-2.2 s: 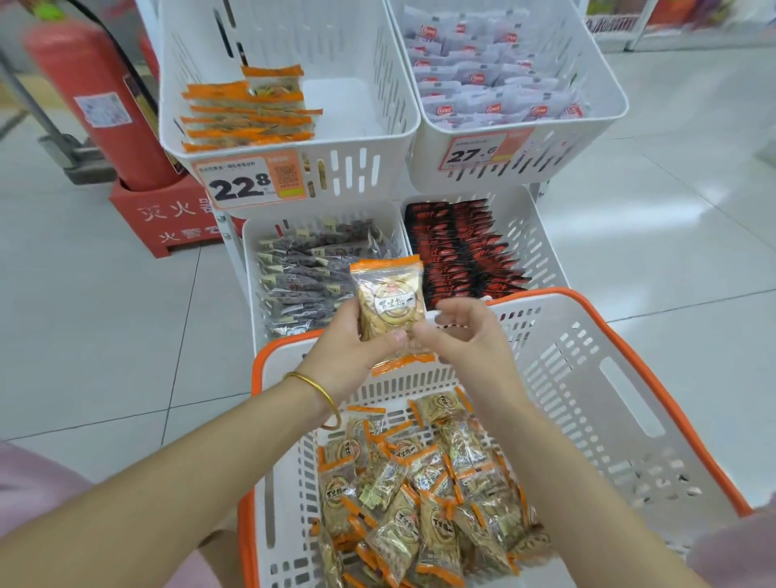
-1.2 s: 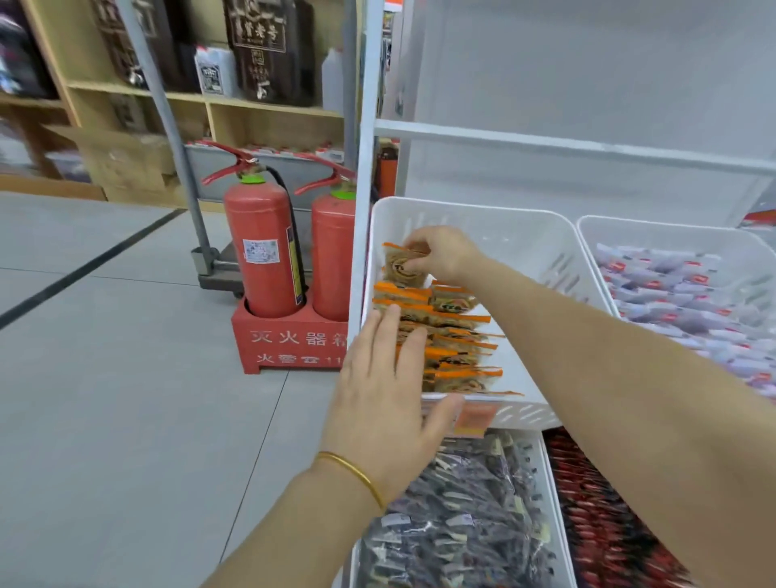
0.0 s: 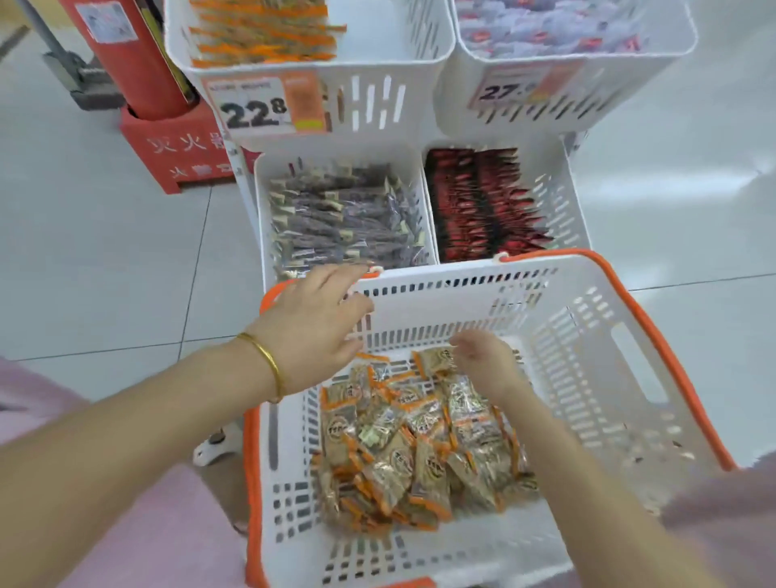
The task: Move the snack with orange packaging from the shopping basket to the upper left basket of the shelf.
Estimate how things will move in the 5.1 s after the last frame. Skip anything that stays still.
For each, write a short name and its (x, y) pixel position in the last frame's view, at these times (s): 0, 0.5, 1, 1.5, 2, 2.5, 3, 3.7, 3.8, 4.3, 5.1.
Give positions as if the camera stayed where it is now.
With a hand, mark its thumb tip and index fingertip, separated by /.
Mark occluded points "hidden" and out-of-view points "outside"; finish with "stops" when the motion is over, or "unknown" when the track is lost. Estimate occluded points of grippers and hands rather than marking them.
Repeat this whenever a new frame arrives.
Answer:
orange-edged snack packets: (435, 361) (435, 361) (443, 375) (383, 324) (395, 312) (411, 301) (421, 294) outside outside outside hidden
left hand: (352, 344)/(354, 318) (376, 377)/(387, 346) (416, 357)/(422, 328) (396, 314)/(391, 326) (388, 292)/(361, 276) (375, 286)/(374, 266) (431, 314)/(412, 264) (280, 31)/outside (270, 37)/(254, 24) (271, 50)/(255, 47) (360, 354)/(367, 318)
right hand: (457, 353)/(450, 340) (434, 377)/(461, 346) (450, 379)/(459, 366) (401, 327)/(391, 299) (427, 346)/(411, 310) (434, 301)/(437, 280) (419, 261)/(434, 226) outside outside outside (415, 395)/(410, 379)

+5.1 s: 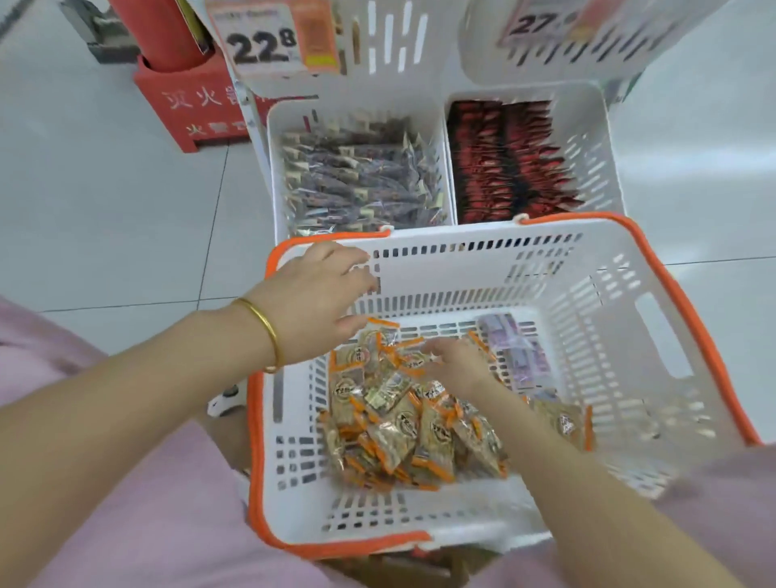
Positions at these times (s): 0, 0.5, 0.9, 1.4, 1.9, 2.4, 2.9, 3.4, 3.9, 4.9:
orange-edged snack packets: hidden (425, 371) (411, 362) (426, 361) (425, 338) (429, 263) (411, 189) outside outside outside
left hand: (368, 310)/(378, 276) (389, 318)/(400, 287) (391, 320)/(400, 287) (388, 318)/(397, 285) (395, 319)/(404, 285) (460, 283)/(396, 216) (416, 211)/(398, 121) outside outside outside
right hand: (425, 360)/(421, 344) (437, 354)/(436, 361) (398, 375)/(407, 348) (423, 341)/(434, 335) (425, 321)/(426, 328) (443, 232)/(443, 226) (401, 144)/(418, 109) outside outside outside

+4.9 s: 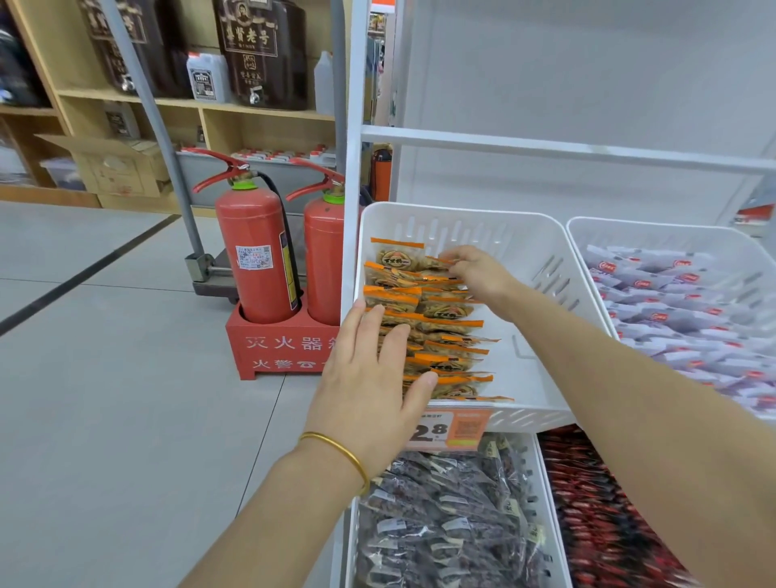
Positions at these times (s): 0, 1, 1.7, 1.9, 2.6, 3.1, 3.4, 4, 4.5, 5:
orange-edged snack packets: hidden hidden outside outside outside outside outside outside (581, 346) (528, 391)
left hand: (432, 366)/(408, 305) outside outside outside outside outside outside outside (502, 458)/(459, 355) (481, 466)/(458, 360)
right hand: (453, 264)/(439, 253) outside outside outside outside outside outside outside/(609, 571) (582, 335)/(585, 319) (555, 357)/(524, 360)

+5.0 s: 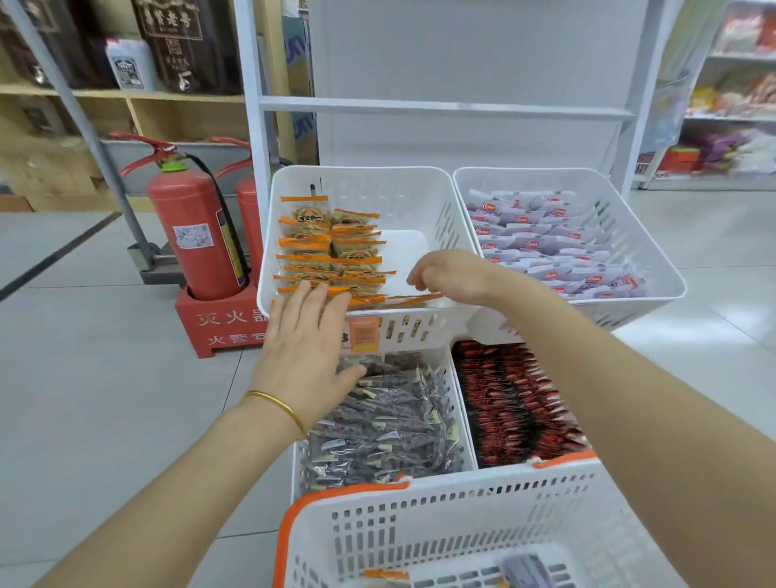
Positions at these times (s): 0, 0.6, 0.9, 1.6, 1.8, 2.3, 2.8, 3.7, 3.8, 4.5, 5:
orange-edged snack packets: hidden hidden outside (439, 562) (454, 562) (463, 515) (456, 453) (405, 290) stops
left hand: (370, 358)/(346, 280) outside/(360, 573) outside/(361, 571) (442, 568)/(418, 491) (440, 552)/(408, 541) (465, 479)/(459, 492) (466, 485)/(429, 390) (384, 357)/(370, 283) (375, 364)/(371, 299) outside/(466, 546) outside/(468, 544)
right hand: (426, 272)/(410, 282) outside outside (453, 545)/(453, 537) (471, 534)/(484, 532) (473, 486)/(489, 485) (467, 443)/(450, 426) (417, 273)/(404, 265) (439, 266)/(420, 249) outside outside

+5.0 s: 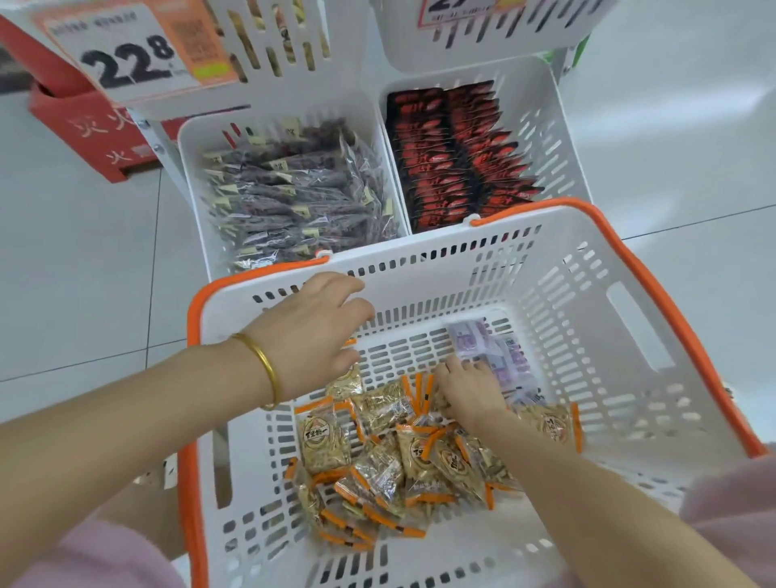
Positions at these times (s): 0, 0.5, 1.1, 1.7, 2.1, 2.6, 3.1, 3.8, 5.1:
orange-edged snack packets: (439, 390) (352, 304) (337, 276) (363, 251) (371, 230) (315, 82) outside outside outside
orange-edged snack packets: hidden hidden hidden hidden hidden hidden hidden (280, 369) (317, 373)
left hand: (368, 339)/(383, 297) (320, 250)/(329, 269) (275, 239)/(295, 239) (271, 264)/(276, 213) (321, 240)/(335, 206) (306, 92)/(292, 19) (210, 34)/(182, 13) (245, 202)/(241, 168) (275, 324)/(284, 287)
right hand: (451, 395)/(443, 366) (324, 295)/(344, 246) (343, 267)/(367, 249) (413, 224)/(407, 230) (412, 188)/(395, 189) (327, 34)/(324, 27) outside (377, 102)/(315, 11) (327, 388)/(336, 361)

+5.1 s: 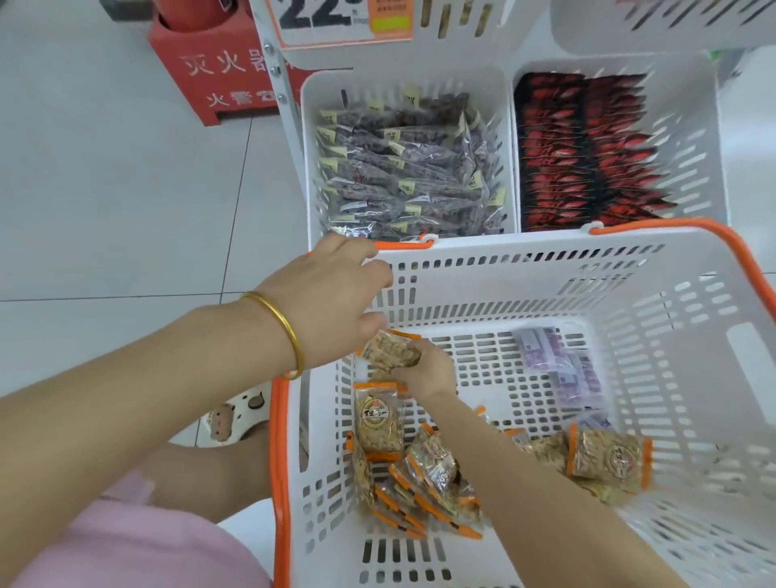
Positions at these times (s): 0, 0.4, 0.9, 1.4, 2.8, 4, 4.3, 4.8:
orange-edged snack packets: (390, 353) (468, 279) (460, 224) (467, 209) outside stops
orange-edged snack packets: (378, 421) (378, 421) (378, 421) (378, 421) (378, 421) (462, 299) (490, 240) outside
left hand: (393, 301)/(400, 264) (435, 322)/(426, 286) (470, 270)/(483, 231) (486, 254)/(472, 201) (428, 2)/outside (478, 332)/(432, 236) (485, 293)/(467, 132) outside
right hand: (395, 368)/(405, 344) (464, 311)/(471, 275) (466, 282)/(475, 205) (541, 196)/(587, 91) outside (484, 291)/(472, 279) (525, 234)/(519, 177) outside

